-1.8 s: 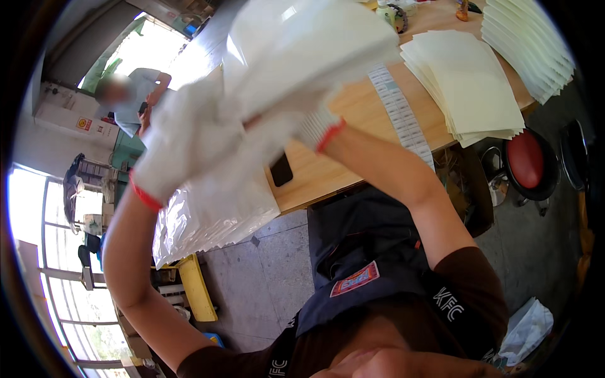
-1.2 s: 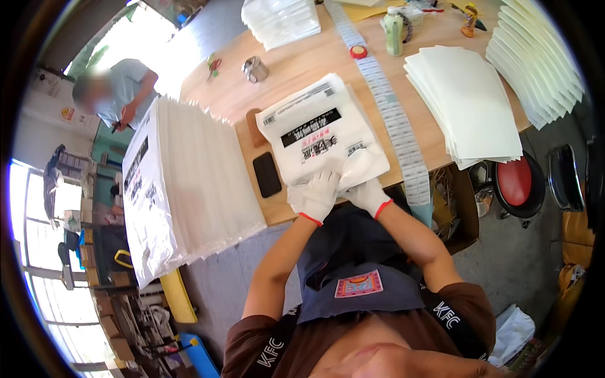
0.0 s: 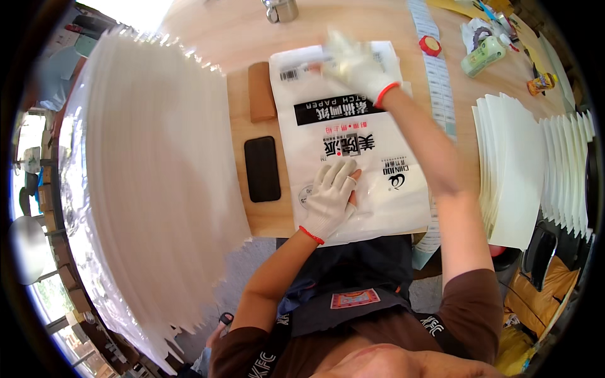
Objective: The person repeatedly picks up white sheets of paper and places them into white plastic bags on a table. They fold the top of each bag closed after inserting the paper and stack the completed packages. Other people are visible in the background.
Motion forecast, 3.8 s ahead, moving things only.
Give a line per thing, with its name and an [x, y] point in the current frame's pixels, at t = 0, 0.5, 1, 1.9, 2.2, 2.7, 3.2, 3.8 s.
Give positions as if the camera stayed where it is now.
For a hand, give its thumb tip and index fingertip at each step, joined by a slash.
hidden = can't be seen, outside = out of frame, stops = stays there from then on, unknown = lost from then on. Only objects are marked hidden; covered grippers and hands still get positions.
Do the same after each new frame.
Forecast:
stack of printed white plastic bags: [346, 140] [349, 134] [357, 142] [339, 156] [342, 152] [343, 155] [352, 115] [358, 115]
left hand: [349, 190]/[355, 178] [349, 199]/[356, 181] [326, 85]/[344, 92] [322, 148]/[321, 142] [319, 144]/[327, 137] [327, 158]/[327, 149] [331, 105]/[334, 95] [350, 108]/[346, 85]
right hand: [318, 74]/[321, 47] [305, 91]/[303, 59] [384, 62]/[391, 60] [341, 142]/[346, 123] [345, 163]/[346, 162] [370, 87]/[375, 81] [379, 32]/[380, 28] [369, 156]/[372, 128]

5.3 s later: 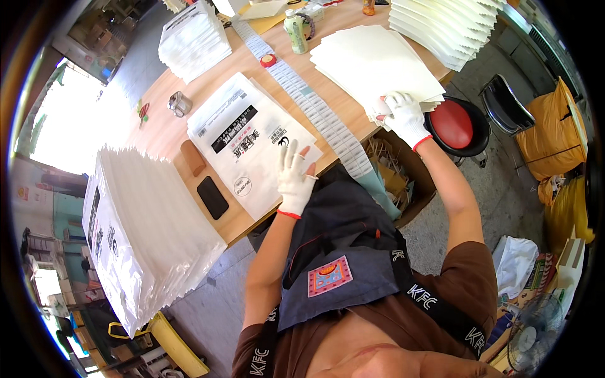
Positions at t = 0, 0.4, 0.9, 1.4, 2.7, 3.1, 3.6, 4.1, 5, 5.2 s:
sheaf of white paper: [388, 66] [389, 64] [392, 64] [367, 136] [301, 170] [323, 178] [272, 165] [324, 195] [313, 242] hidden
printed white plastic bag: hidden hidden hidden hidden [258, 143] [234, 139] [240, 141] [264, 141] [282, 183] [295, 205]
left hand: [311, 166]/[305, 149] [336, 163]/[334, 151] [348, 154]/[347, 146] [331, 160]/[337, 156] [224, 138]/[224, 129] [236, 148]/[238, 140] [218, 142]/[223, 134] [305, 202]/[309, 195] [283, 253]/[281, 250] [297, 278]/[292, 279]
right hand: [383, 115]/[386, 98] [387, 114]/[386, 106] [379, 112]/[377, 103] [392, 150]/[391, 130] [330, 183]/[332, 172] [338, 186]/[343, 172] [311, 179]/[313, 169] [308, 162]/[302, 158] [348, 203]/[350, 196] [365, 234]/[372, 227]

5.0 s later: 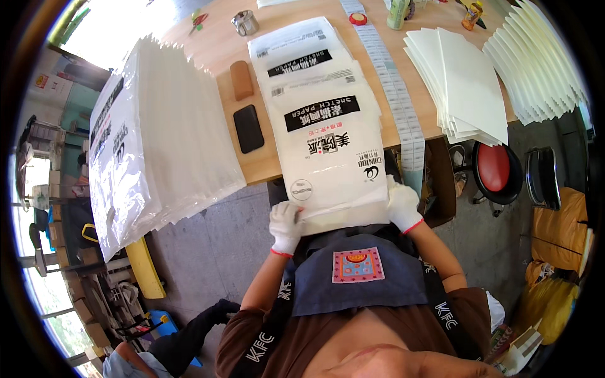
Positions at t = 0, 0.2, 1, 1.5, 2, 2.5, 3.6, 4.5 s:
printed white plastic bag: [328, 144] [333, 171] [313, 125] [312, 123] [315, 132] [311, 131] [323, 138] [331, 149]
small label sticker: hidden hidden hidden hidden hidden [415, 166] [295, 114] [278, 109]
left hand: [302, 215]/[302, 211] [306, 246]/[302, 245] [345, 184]/[351, 182] [360, 168]/[361, 170] [378, 186]/[380, 181] [398, 163]/[401, 162] [317, 202]/[317, 198] [326, 214]/[327, 208]
right hand: [385, 192]/[390, 186] [388, 228]/[396, 225] [383, 154]/[384, 160] [366, 149]/[358, 147] [407, 182]/[406, 171] [417, 173]/[421, 162] [298, 116]/[297, 119] [285, 107]/[287, 98]

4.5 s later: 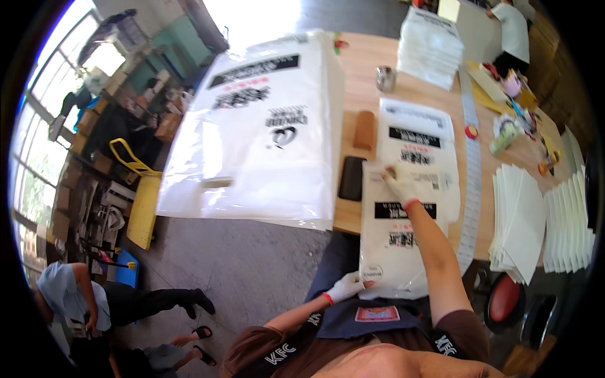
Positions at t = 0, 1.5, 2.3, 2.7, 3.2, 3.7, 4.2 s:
stack of printed white plastic bags: [416, 137] [416, 137] [412, 159] [413, 156] [413, 157] [413, 155] [421, 149]
printed white plastic bag: [402, 232] [265, 108] stops
left hand: [372, 283]/[372, 277] [301, 272]/[296, 261] [397, 239]/[403, 224] [397, 240]/[403, 226] [397, 238]/[401, 228] [397, 236]/[401, 225] [415, 226]/[422, 215]
right hand: [386, 177]/[390, 170] [401, 205]/[403, 198] [409, 212]/[412, 199] [406, 211]/[411, 189] [407, 206]/[410, 188] [408, 192]/[409, 187] [427, 162]/[427, 159]

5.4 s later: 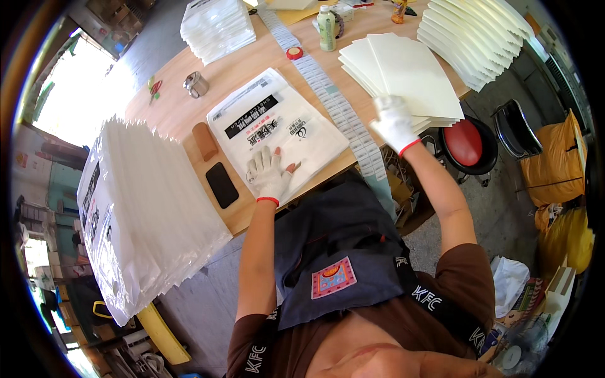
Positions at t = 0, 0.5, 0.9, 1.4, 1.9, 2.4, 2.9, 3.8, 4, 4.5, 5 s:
sheaf of white paper: [414, 77] [417, 80] [379, 153] [376, 153] [342, 156] [341, 175] [350, 199] [338, 229] [335, 235] hidden hidden
printed white plastic bag: [272, 134] [272, 134] [272, 134] [272, 134] [265, 139] [261, 136] [267, 137] [285, 177] [294, 177] [302, 206] [290, 168]
left hand: [293, 166]/[277, 150] [362, 135]/[373, 137] [347, 163]/[349, 162] [365, 200]/[361, 172] [279, 156]/[282, 153] [278, 129]/[280, 121] [329, 171]/[339, 163] [331, 228]/[332, 219] [295, 248]/[292, 241] [309, 286]/[301, 289] [306, 247]/[303, 243]
right hand: [371, 123]/[375, 109] [406, 110]/[407, 106] [423, 158]/[419, 145] [377, 169]/[376, 160] [359, 185]/[355, 168] [342, 185]/[351, 175] [316, 154]/[315, 144] [348, 192]/[346, 179] [362, 196]/[363, 188] [371, 248]/[377, 240] [385, 181]/[385, 175]

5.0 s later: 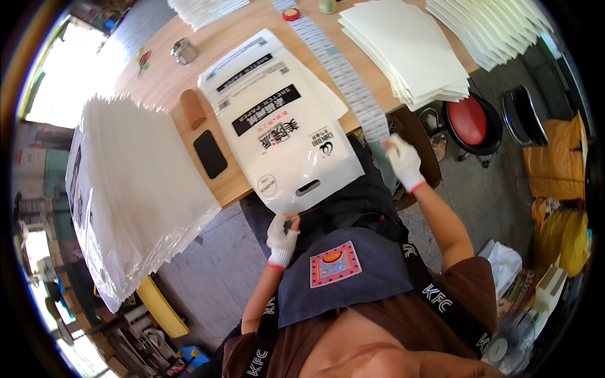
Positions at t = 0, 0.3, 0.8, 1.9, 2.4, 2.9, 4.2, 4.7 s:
printed white plastic bag: [284, 134] [281, 134] [281, 134] [289, 132] [303, 158] [302, 153] [87, 191] [87, 191]
small label sticker: hidden hidden [388, 146] [279, 142] [240, 127] [244, 117] hidden hidden
left hand: [299, 219]/[295, 215] [354, 161]/[355, 156] [372, 141]/[375, 138] [280, 189]/[277, 185] [310, 219]/[309, 216] [308, 219]/[305, 208] [94, 281]/[85, 266] [255, 225]/[253, 218]
right hand: [386, 152]/[386, 146] [392, 150]/[387, 134] [396, 150]/[394, 141] [289, 143]/[286, 145] [244, 123]/[246, 123] [249, 112]/[248, 107] [116, 153]/[136, 169] [407, 96]/[411, 81]

